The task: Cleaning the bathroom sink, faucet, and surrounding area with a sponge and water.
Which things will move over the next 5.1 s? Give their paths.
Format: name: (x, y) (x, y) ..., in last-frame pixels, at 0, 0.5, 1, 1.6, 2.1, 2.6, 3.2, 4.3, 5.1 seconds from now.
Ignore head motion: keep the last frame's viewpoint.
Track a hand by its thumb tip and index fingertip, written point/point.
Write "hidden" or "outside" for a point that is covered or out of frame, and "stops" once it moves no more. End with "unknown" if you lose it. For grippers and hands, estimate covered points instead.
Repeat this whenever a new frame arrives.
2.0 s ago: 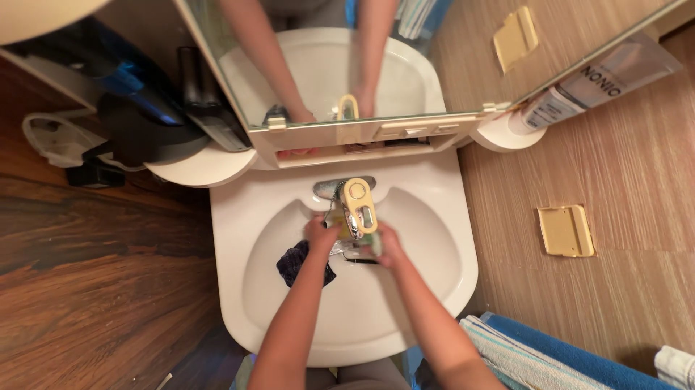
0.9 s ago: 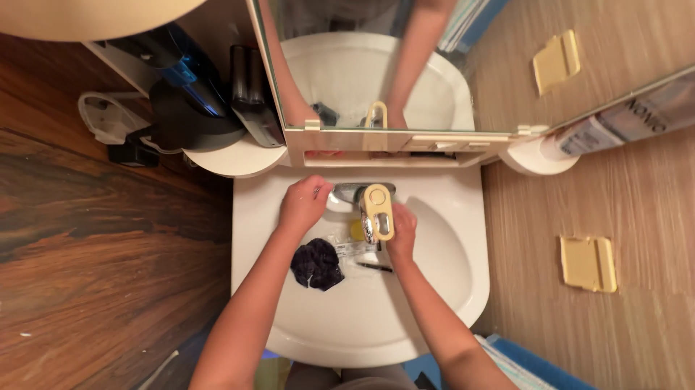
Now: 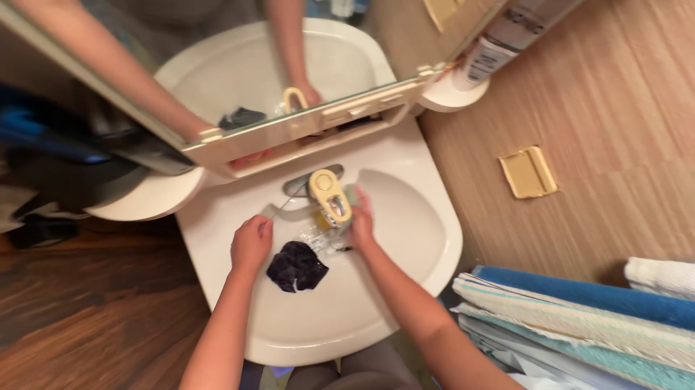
green mesh sponge: (352, 199) (382, 139) (409, 241) (349, 266) (329, 252) (334, 257) (342, 264) stops
dark plaid cloth: (296, 268) (296, 268) (296, 268) (296, 268) (296, 268) (296, 268) (296, 268) (296, 268) (297, 254)
black drain plug on chain: hidden hidden hidden (273, 257) (306, 220) stops
clear plastic tray: hidden hidden hidden hidden hidden hidden (339, 244) (343, 236) (366, 225)
left hand: (272, 223)/(269, 223) (284, 234)/(281, 236) (284, 242)/(282, 243) (278, 254)/(273, 253) (278, 262)/(265, 243) (324, 220)/(330, 217) (322, 246)/(323, 239) (326, 231)/(324, 225) (285, 262)/(281, 243)
right hand: (349, 207)/(355, 186) (373, 175)/(351, 163) (388, 271)/(391, 243) (342, 261)/(344, 247) (337, 217)/(322, 204) (328, 251)/(329, 252) (347, 256)/(353, 234) (339, 229)/(332, 222) (384, 216)/(377, 209)

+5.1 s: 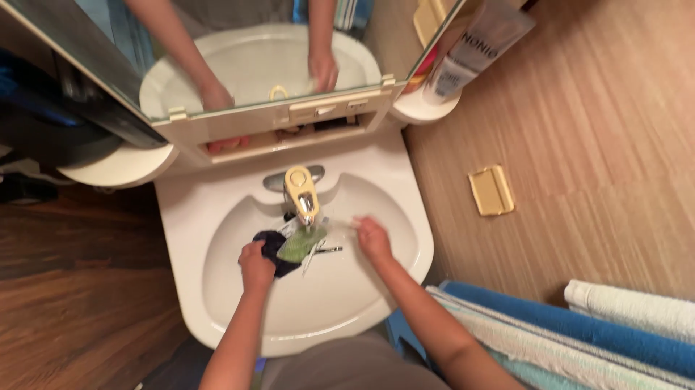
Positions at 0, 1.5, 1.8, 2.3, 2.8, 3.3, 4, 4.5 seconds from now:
dark plaid cloth: (274, 251) (300, 232) (307, 232) (320, 223) (310, 238) (296, 234) (303, 241) (300, 245)
clear plastic tray: (341, 230) (381, 152) stops
left hand: (264, 260)/(262, 241) (294, 235)/(284, 219) (301, 233)/(291, 224) (320, 216)/(314, 207) (321, 229)/(310, 223) (289, 228)/(296, 240) (315, 233)/(320, 226) (324, 249)/(322, 244)
right hand: (361, 223)/(355, 216) (314, 213)/(312, 206) (327, 223)/(322, 210) (335, 208)/(334, 209) (325, 249)/(321, 219) (313, 248)/(305, 227) (309, 220)/(301, 217) (288, 217)/(294, 229)

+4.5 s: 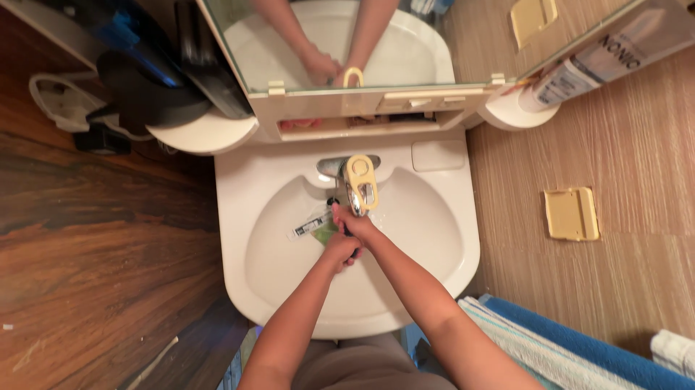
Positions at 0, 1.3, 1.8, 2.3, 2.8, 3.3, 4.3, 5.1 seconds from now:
dark plaid cloth: (351, 241) (370, 223) (344, 216) (383, 226) (348, 221) (367, 230) (349, 244) (343, 296)
left hand: (363, 246)/(361, 240) (359, 208)/(345, 198) (322, 212)/(318, 219) (363, 201)/(371, 202) (343, 212)/(353, 215) (353, 238)/(363, 240) (364, 252)/(359, 252) (364, 298)/(355, 299)
right hand: (333, 207)/(336, 219) (377, 245)/(393, 202) (352, 233)/(355, 199) (388, 229)/(386, 216) (365, 193)/(360, 190) (366, 218)/(365, 202) (332, 215)/(333, 229) (359, 287)/(340, 275)

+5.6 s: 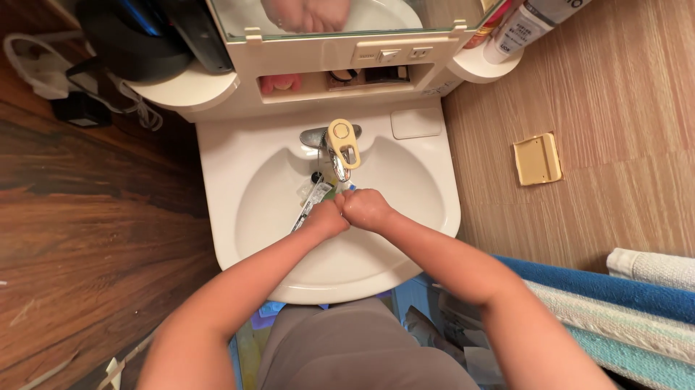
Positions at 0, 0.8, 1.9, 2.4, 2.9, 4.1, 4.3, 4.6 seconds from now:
dark plaid cloth: (337, 239) (351, 214) (389, 216) (401, 211) (402, 200) (409, 193) (405, 194) (415, 154)
left hand: (347, 223)/(342, 212) (341, 207)/(341, 203) (373, 227)/(374, 212) (387, 212)/(392, 196) (390, 195)/(398, 186) (367, 207)/(359, 199) (381, 180)/(373, 183) (414, 159)/(410, 147)
right hand: (346, 209)/(345, 204) (358, 231)/(357, 229) (398, 224)/(391, 199) (414, 199)/(411, 197) (443, 176)/(419, 174) (442, 187)/(446, 182) (439, 173)/(437, 176) (422, 168)/(424, 155)

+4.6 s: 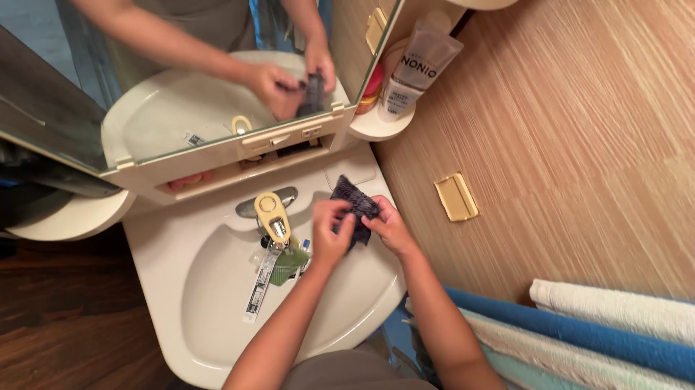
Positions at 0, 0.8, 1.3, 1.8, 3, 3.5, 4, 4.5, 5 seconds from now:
green mesh sponge: (288, 264) (288, 264) (288, 264) (288, 264) (303, 274) (294, 273) (305, 255) (298, 269) (226, 245)
dark plaid cloth: (355, 208) (361, 169) (353, 164) (352, 155) stops
toothpaste tube with blue end: (261, 284) (261, 284) (261, 284) (261, 284) (194, 265) (234, 197) (238, 186) stops
white toothbrush with blue tip: (303, 257) (303, 257) (303, 257) (303, 257) hidden (281, 305) (334, 200) (327, 241) (339, 246)
left hand: (353, 215)/(349, 202) (360, 177)/(353, 177) (347, 178)/(340, 182) (282, 281)/(273, 271) (181, 278)/(187, 272) (230, 209)/(229, 199) (270, 247)/(273, 245) (307, 281)/(302, 270) (290, 282)/(295, 271)
right hand: (365, 219)/(366, 204) (357, 151)/(352, 144) (352, 177)/(353, 159) (325, 240)/(322, 238) (321, 303)/(322, 289) (294, 302)/(291, 298) (346, 215)/(337, 196) (306, 252)/(299, 244) (318, 248)/(317, 250)

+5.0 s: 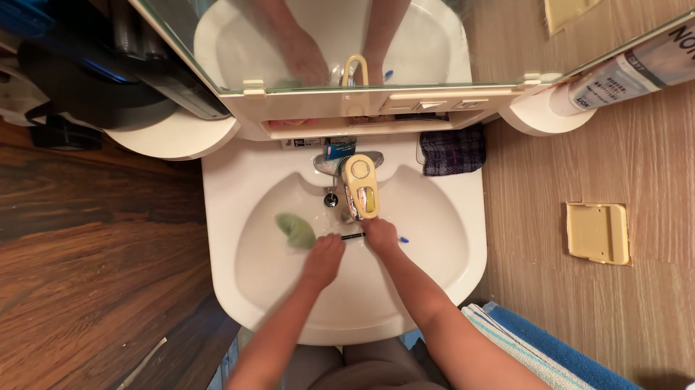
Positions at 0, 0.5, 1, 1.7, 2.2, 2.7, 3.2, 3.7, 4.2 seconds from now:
green mesh sponge: (295, 230) (295, 230) (295, 230) (295, 230) (314, 212) (293, 224) (302, 253) stops
thin black stick: (352, 236) (357, 231) (335, 252) (366, 144) (372, 144) stops
white toothbrush with blue tip: (395, 238) (403, 252) (428, 179) (395, 236) (385, 213) (398, 214) (402, 228) (397, 220) (396, 224)
small yellow round object: hidden hidden (345, 205) (345, 205) (345, 205) (364, 201) (383, 197) (401, 220) (398, 223)
small clear plastic holder: hidden hidden hidden hidden hidden hidden (336, 218) (299, 212) (291, 148)
left hand: (333, 256)/(341, 246) (338, 237)/(340, 231) (324, 253)/(326, 245) (338, 146)/(354, 131) (328, 225)/(332, 217) (315, 251)/(315, 245) (356, 213)/(347, 208) (309, 207)/(306, 204) (325, 142)/(300, 134)
right hand: (368, 228)/(366, 229) (378, 241)/(381, 239) (409, 173)/(412, 168) (381, 232)/(373, 224) (350, 215)/(350, 202) (377, 211)/(369, 203) (369, 204)/(387, 191) (386, 228)/(402, 215) (384, 230)/(399, 218)

